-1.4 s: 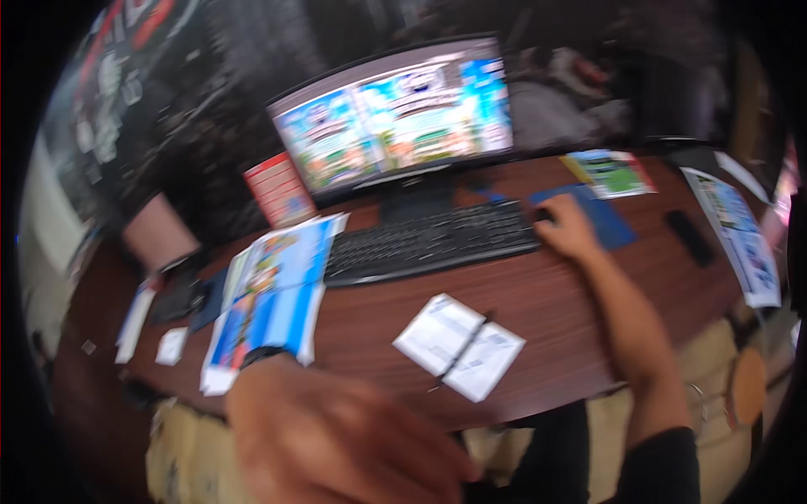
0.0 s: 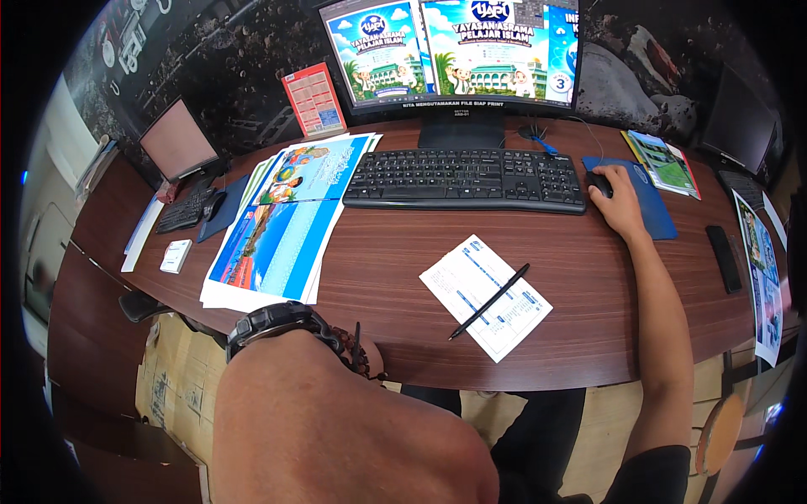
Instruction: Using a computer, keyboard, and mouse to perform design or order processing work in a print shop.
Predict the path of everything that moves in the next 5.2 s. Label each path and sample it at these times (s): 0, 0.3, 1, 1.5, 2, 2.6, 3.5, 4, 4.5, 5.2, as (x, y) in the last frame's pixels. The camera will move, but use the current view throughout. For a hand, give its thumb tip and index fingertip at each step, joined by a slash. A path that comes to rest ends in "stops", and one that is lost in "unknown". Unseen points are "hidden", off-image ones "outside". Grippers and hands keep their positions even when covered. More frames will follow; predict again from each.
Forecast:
left hand: outside outside (411, 185)/(377, 169) (403, 186)/(373, 176) (403, 188)/(375, 188) (403, 186)/(374, 189) (419, 194)/(369, 170) stops

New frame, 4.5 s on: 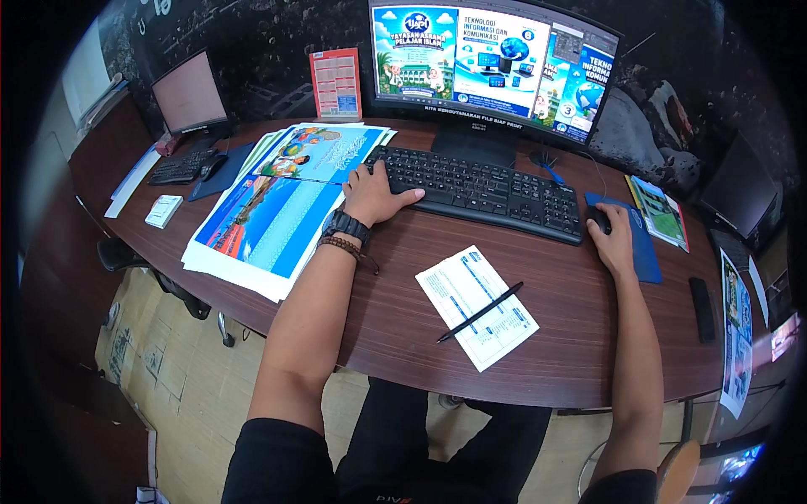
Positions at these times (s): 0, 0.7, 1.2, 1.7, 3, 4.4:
black computer mouse: (600, 222) (602, 221) (604, 222) (601, 221) (610, 223) (617, 220)
left hand: (422, 195)/(377, 166) (419, 197)/(377, 165) (418, 197)/(376, 165) (458, 195)/(442, 150) unknown
right hand: (592, 222)/(600, 207) (595, 223)/(602, 208) (597, 224)/(604, 210) (593, 222)/(602, 208) (606, 224)/(616, 207) (618, 215)/(624, 200)

